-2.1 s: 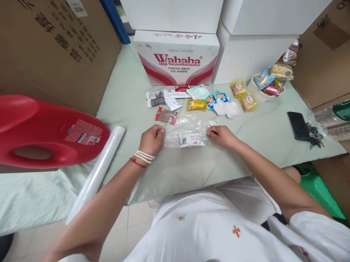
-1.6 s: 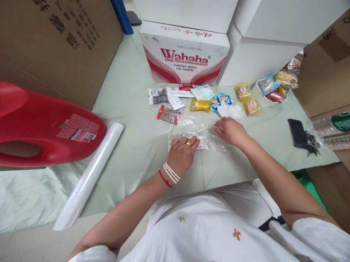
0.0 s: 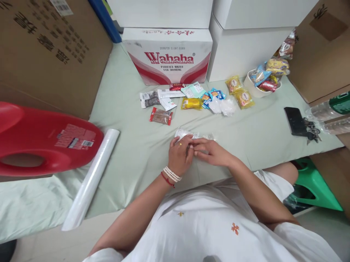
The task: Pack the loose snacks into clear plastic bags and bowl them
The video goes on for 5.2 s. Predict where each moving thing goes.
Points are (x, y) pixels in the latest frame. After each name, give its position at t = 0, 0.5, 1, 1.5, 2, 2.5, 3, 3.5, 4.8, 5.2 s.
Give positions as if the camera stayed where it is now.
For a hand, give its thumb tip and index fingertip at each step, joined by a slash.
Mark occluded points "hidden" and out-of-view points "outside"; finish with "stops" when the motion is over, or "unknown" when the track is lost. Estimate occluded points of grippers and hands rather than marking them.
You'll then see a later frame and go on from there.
white and brown snack packet: (185, 136) (186, 136) (183, 138) (193, 136) (253, 116) (243, 101) (237, 98) (243, 111) stops
clear plastic bag: (194, 138) (198, 140) (183, 138) (193, 136) (253, 116) (243, 101) (237, 98) (243, 111) stops
yellow wrapped cake: (244, 98) (244, 98) (244, 98) (244, 98) (244, 98) (244, 98) (244, 98) (238, 93) (240, 90) (240, 88)
left hand: (190, 147)/(195, 143) (191, 153)/(198, 145) (176, 154)/(186, 150) (193, 150)/(197, 140) (200, 145)/(204, 145) (200, 147)/(204, 148) (201, 146)/(204, 148) (201, 147)/(205, 148) (201, 146)/(205, 147) (200, 144)/(203, 146)
right hand: (196, 150)/(191, 151) (209, 138)/(213, 139) (182, 128)/(182, 130) (196, 135)/(195, 131) (257, 117)/(264, 117) (253, 101)/(255, 97) (231, 102)/(233, 102) (239, 92)/(235, 91) (245, 83)/(245, 88) (230, 111)/(231, 112)

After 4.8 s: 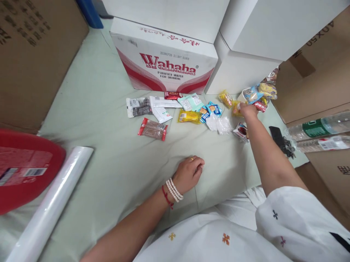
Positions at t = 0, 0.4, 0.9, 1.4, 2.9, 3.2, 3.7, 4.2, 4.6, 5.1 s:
clear plastic bag: hidden (218, 126) (215, 123) (218, 134) (193, 150) (198, 149) (197, 146) (197, 151) (192, 155) (195, 154)
clear plastic bag: (213, 123) (213, 123) (213, 123) (217, 135) (221, 131) stops
clear plastic bag: (224, 125) (221, 127) (217, 123) (221, 132) (231, 116) stops
left hand: (200, 166)/(205, 168) (200, 164)/(203, 167) (201, 161)/(200, 162) (199, 157)/(193, 149) (190, 150)/(183, 153) (198, 156)/(190, 150) (190, 151)/(184, 154) (190, 156)/(186, 159) (186, 155)/(184, 153) (184, 158)/(180, 158)
right hand: (240, 102)/(239, 106) (227, 127)/(227, 128) (215, 123)/(215, 121) (225, 132)/(227, 134) (196, 155)/(198, 154) (202, 155)/(202, 155) (207, 150)/(210, 141) (198, 152)/(200, 149) (199, 165)/(193, 160) (207, 155)/(207, 153)

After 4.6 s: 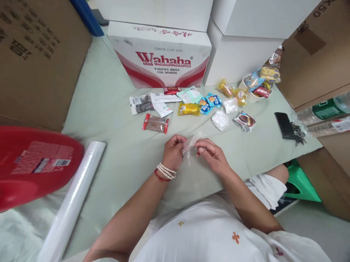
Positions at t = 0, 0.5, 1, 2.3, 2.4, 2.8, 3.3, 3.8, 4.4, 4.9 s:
clear plastic bag: (191, 144) (194, 143) (199, 139) (198, 135) (198, 135) (198, 133) (200, 132) (198, 133) (203, 139) (200, 152)
left hand: (187, 145)/(184, 143) (184, 147)/(181, 147) (191, 145)/(188, 144) (190, 140)/(186, 134) (190, 139)/(186, 133) (191, 140)/(187, 134) (187, 138)/(182, 137) (198, 144)/(188, 136) (180, 138)/(173, 142) (192, 146)/(192, 141)
right hand: (198, 151)/(192, 148) (206, 143)/(207, 142) (208, 133)/(206, 131) (203, 138)/(204, 139) (206, 138)/(206, 139) (200, 142)/(199, 144) (215, 147)/(214, 137) (200, 142)/(196, 143) (216, 148)/(215, 150) (205, 154)/(201, 148)

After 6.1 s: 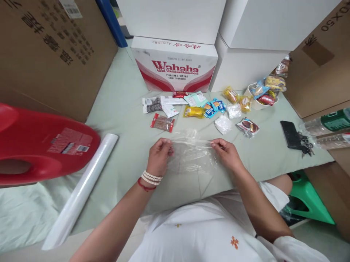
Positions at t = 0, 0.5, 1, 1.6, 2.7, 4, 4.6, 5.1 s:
clear plastic bag: (192, 154) (194, 160) (191, 157) (186, 148) (186, 158) stops
white packet of dark snack: (152, 104) (152, 104) (152, 104) (152, 104) (158, 120) (185, 147) (187, 146) (189, 146)
red-edged brown snack packet: (162, 122) (162, 122) (162, 122) (162, 122) (163, 123) (187, 150) (189, 148) (192, 148)
left hand: (173, 141)/(171, 146) (175, 142)/(180, 139) (173, 152)/(177, 142) (183, 160)/(177, 141) (184, 170)/(181, 153) (173, 159)/(169, 145) stops
right hand: (213, 144)/(210, 145) (195, 144)/(196, 145) (201, 132)/(203, 132) (197, 142)/(196, 141) (162, 126)/(159, 115) (186, 153)/(181, 139) (189, 152)/(185, 139) (191, 152)/(187, 139)

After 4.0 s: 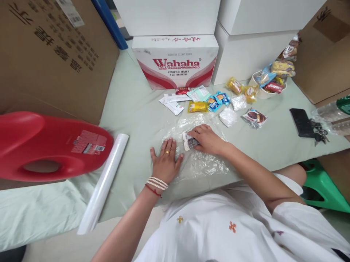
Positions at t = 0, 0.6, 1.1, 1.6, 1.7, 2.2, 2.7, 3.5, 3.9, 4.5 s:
clear plastic bag: (194, 151) (194, 151) (194, 151) (194, 151) (194, 151) (194, 151) (193, 140) (189, 133) (186, 134) (189, 141)
white packet of dark snack: (191, 141) (193, 140) (195, 140) (200, 133) (191, 139) (191, 140) (192, 139) (190, 139) (192, 137) (187, 142)
red-edged brown snack packet: (194, 144) (195, 142) (198, 142) (202, 135) (194, 142) (197, 141) stops
left hand: (181, 154)/(176, 140) (182, 154)/(177, 140) (181, 154)/(177, 140) (181, 154)/(177, 140) (181, 154)/(176, 140) (172, 158)/(171, 141) (167, 157)/(170, 158) (180, 146)/(189, 137) (186, 141)/(193, 136) (176, 148)/(185, 142)
right hand: (193, 147)/(187, 134) (195, 147)/(191, 134) (198, 146)/(193, 134) (201, 140)/(195, 128) (194, 145)/(189, 131) (197, 149)/(194, 134) (218, 150)/(216, 152) (192, 140)/(188, 140) (189, 123)/(186, 117) (195, 146)/(187, 142)

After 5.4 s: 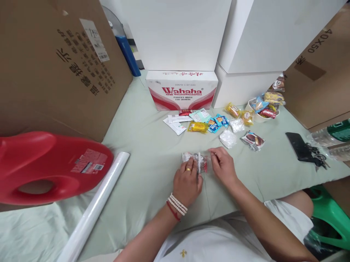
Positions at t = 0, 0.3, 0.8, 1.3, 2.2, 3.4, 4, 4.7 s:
clear plastic bag: (198, 162) (200, 162) (185, 159) (187, 163) (261, 125) stops
clear plastic bag: (228, 138) (228, 138) (228, 138) (228, 138) (228, 138) (277, 162) (212, 163) (215, 157)
white packet of dark snack: (194, 162) (194, 161) (185, 159) (188, 163) (261, 125) stops
red-edged brown snack packet: (202, 164) (203, 165) hidden hidden (261, 125) stops
left hand: (198, 174)/(199, 160) (199, 173)/(199, 161) (183, 167)/(185, 157) (185, 158)/(187, 158) (165, 185)/(161, 185) (246, 140)/(246, 131) (212, 160)/(206, 162) (199, 155)/(193, 149)
right hand: (211, 154)/(206, 149) (214, 158)/(214, 158) (188, 153)/(188, 156) (187, 166)/(186, 157) (266, 125)/(267, 122) (278, 164)/(282, 165) (224, 160)/(226, 163) (241, 166)/(240, 166)

